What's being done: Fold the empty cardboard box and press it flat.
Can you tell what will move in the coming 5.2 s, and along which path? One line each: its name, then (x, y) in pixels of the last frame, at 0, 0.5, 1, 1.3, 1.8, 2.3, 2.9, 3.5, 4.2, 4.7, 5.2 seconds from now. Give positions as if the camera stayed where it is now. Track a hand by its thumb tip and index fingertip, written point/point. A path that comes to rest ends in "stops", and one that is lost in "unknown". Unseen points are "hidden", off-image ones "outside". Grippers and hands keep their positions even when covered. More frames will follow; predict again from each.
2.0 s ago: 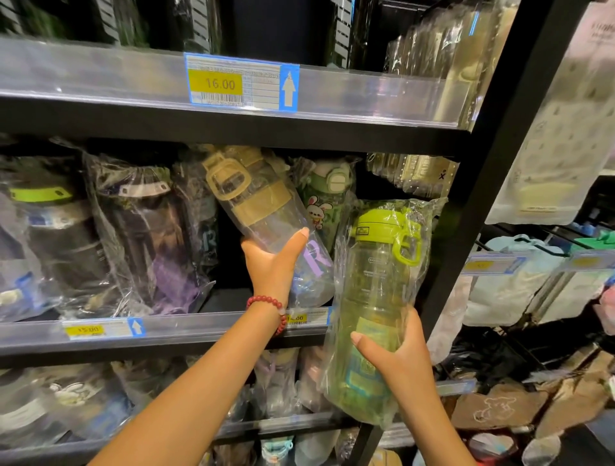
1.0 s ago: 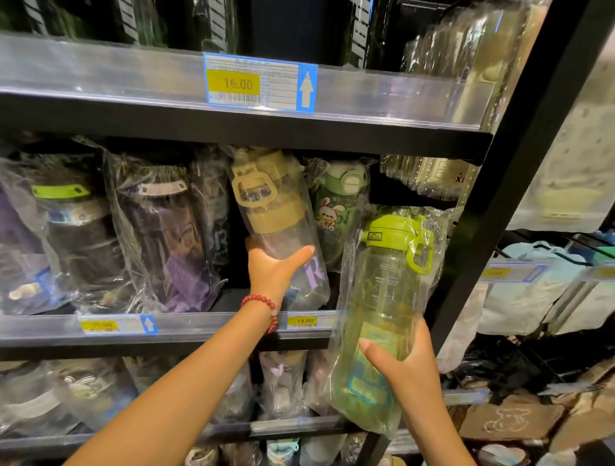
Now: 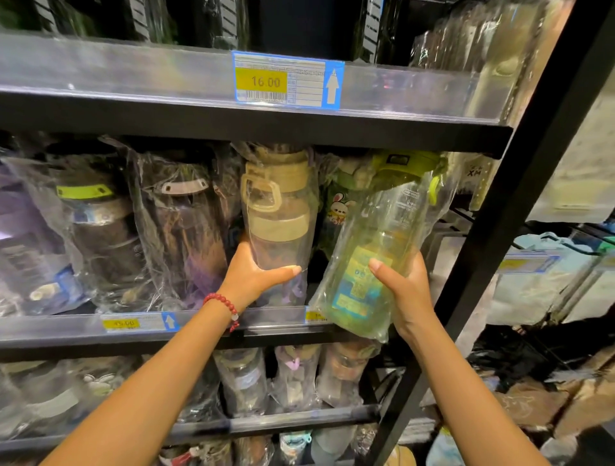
lime green bottle: (380, 245) (378, 232) (381, 226) (381, 224) (357, 224) (355, 225) (357, 226) (365, 227) stops
left hand: (302, 270)/(270, 245) (304, 270)/(267, 244) (300, 268)/(264, 243) (299, 267)/(265, 245) (300, 264)/(261, 242) (305, 268)/(259, 248) (317, 269)/(261, 253) (305, 267)/(265, 235) (318, 266)/(267, 246) (306, 278)/(270, 248) (306, 275)/(268, 241)
right hand: (368, 265)/(382, 231) (348, 249)/(380, 228) (344, 241)/(402, 230) (343, 246)/(400, 231) (324, 268)/(372, 233) (336, 264)/(378, 228) (321, 264)/(384, 228) (344, 268)/(361, 242) (339, 262)/(374, 235) (333, 262)/(375, 240) (334, 263)/(380, 230)

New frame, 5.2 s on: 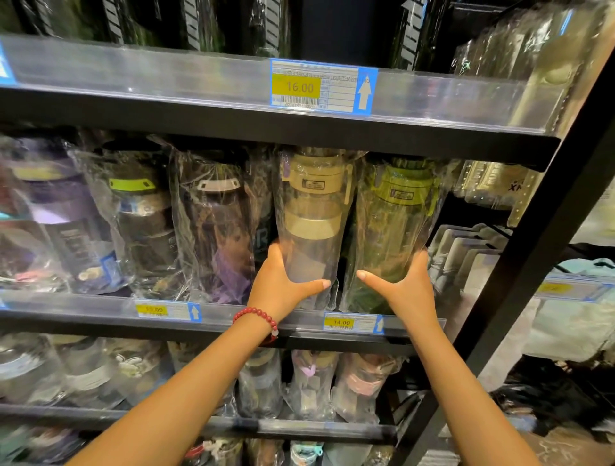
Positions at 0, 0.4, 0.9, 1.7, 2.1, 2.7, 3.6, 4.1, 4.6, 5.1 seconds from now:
smoky bottle with lime latch: (144, 223) (144, 223) (144, 223) (153, 218) (154, 218) (153, 218) (164, 229) stops
smoky bottle with pale pink latch: (219, 227) (219, 227) (219, 227) (232, 224) (233, 223) (237, 224) (233, 226) stops
pink bottle with blue handle: (21, 240) (21, 240) (21, 240) (21, 240) (21, 240) (21, 240) (21, 240) outside outside outside
lavender bottle with yellow-banded lid: (65, 213) (65, 213) (65, 213) (65, 213) (65, 213) (65, 213) (65, 213) (83, 212) (88, 213) (90, 216)
left hand: (328, 280)/(292, 244) (300, 291)/(270, 239) (128, 250)/(92, 218) (171, 259)/(145, 241) (167, 260)/(146, 237) (162, 259)/(147, 237) outside (24, 241)/outside (19, 242)/outside (11, 242)/outside
right hand: (357, 270)/(407, 241) (378, 277)/(426, 244) (213, 271)/(255, 226) (206, 263)/(245, 245) (202, 254)/(244, 249) (197, 252)/(256, 244) (33, 250)/(66, 211) (38, 254)/(123, 224) (63, 249)/(99, 247) (60, 248)/(107, 242)

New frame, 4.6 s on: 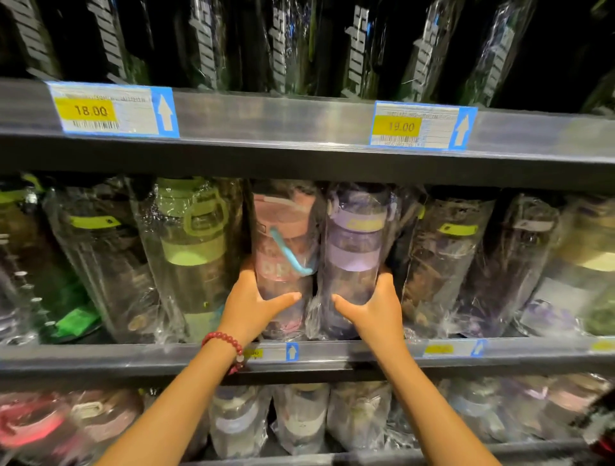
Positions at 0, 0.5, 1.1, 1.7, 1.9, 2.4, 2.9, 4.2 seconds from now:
smoky bottle with lime latch: (111, 261) (111, 261) (111, 261) (111, 261) (111, 261) (135, 261) stops
olive green bottle with green band: (195, 258) (195, 258) (195, 258) (195, 258) (195, 258) (199, 254) (205, 255) (207, 253)
left hand: (298, 292)/(266, 279) (296, 293)/(268, 284) (300, 295)/(262, 284) (198, 307)/(189, 287) (94, 291)/(64, 270) (145, 293)/(103, 268) (145, 293)/(112, 280) (143, 294)/(112, 279)
right hand: (331, 295)/(367, 290) (331, 295)/(371, 285) (333, 301)/(372, 282) (331, 300)/(353, 272) (228, 303)/(260, 270) (153, 301)/(233, 261) (184, 296)/(222, 284) (185, 288)/(222, 279)

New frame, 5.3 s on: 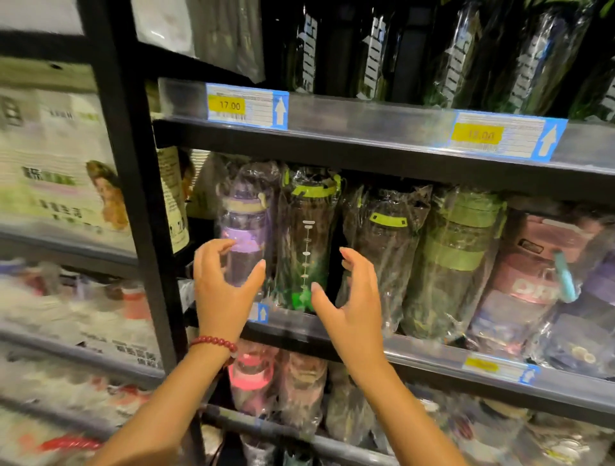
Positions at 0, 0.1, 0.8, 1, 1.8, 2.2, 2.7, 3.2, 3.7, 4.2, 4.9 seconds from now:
dark green bottle with measuring scale: (308, 238) (308, 238) (309, 239) (307, 238) (305, 235) (296, 239) (296, 239) hidden hidden hidden hidden
left hand: (263, 258)/(238, 241) (253, 258)/(221, 236) (260, 252)/(226, 227) (257, 252)/(226, 227) (257, 254)/(228, 230) (256, 301)/(222, 263) outside outside unknown
right hand: (312, 280)/(335, 245) (299, 278)/(337, 240) (285, 264)/(311, 268) (278, 264)/(313, 264) (277, 268)/(318, 257) (295, 322)/(316, 271) outside outside outside outside outside

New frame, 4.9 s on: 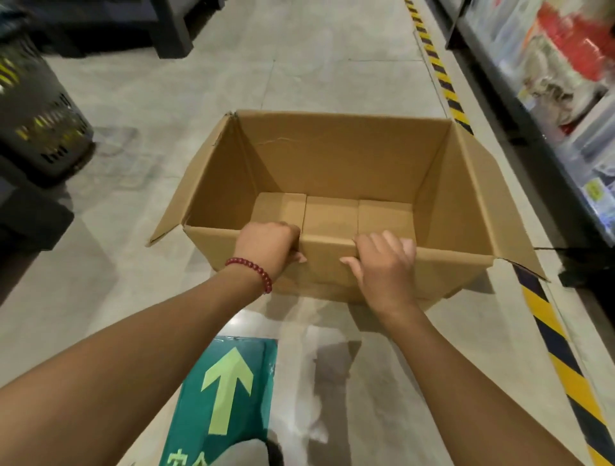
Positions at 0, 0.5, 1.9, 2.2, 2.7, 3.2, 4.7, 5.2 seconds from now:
brown cardboard box: (334, 202) (345, 227) (306, 213) (305, 258) (290, 303) (297, 298) (249, 239) (249, 218)
left hand: (309, 250)/(293, 241) (313, 299)/(290, 283) (307, 340)/(303, 308) (285, 238)/(266, 150) (264, 244)/(216, 108) (230, 260)/(230, 249) (328, 344)/(335, 254) (172, 296)/(216, 238)
right hand: (344, 262)/(357, 248) (463, 312)/(525, 309) (398, 330)/(419, 322) (448, 262)/(540, 208) (450, 237)/(524, 164) (468, 287)/(492, 264) (363, 247)/(359, 246) (379, 202)/(414, 189)

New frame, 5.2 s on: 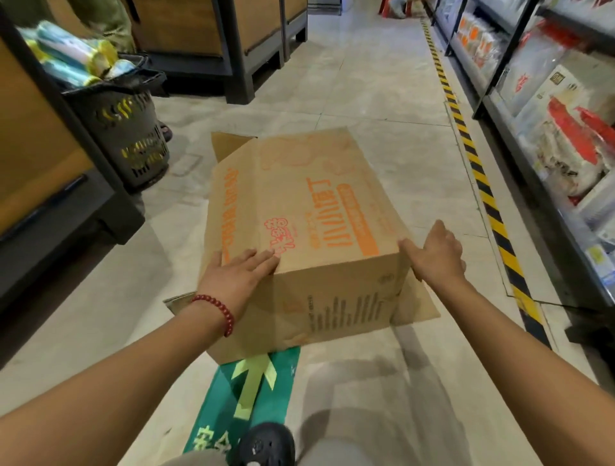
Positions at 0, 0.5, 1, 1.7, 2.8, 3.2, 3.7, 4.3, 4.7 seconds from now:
brown cardboard box: (303, 235) (294, 243) (299, 239) (312, 249) (300, 248) (302, 250) (302, 245) (320, 236) (325, 234)
left hand: (242, 283)/(279, 247) (303, 322)/(300, 250) (304, 324)/(302, 254) (354, 280)/(334, 279) (298, 274)/(307, 252) (310, 273)/(312, 245) (303, 290)/(274, 212) (316, 274)/(301, 193) (371, 252)/(382, 187)
right hand: (401, 237)/(429, 231) (346, 288)/(354, 301) (326, 305)/(329, 320) (421, 260)/(412, 246) (367, 311)/(365, 308) (321, 350)/(342, 372) (371, 216)/(375, 213) (417, 223)/(445, 213) (416, 220)/(404, 221)

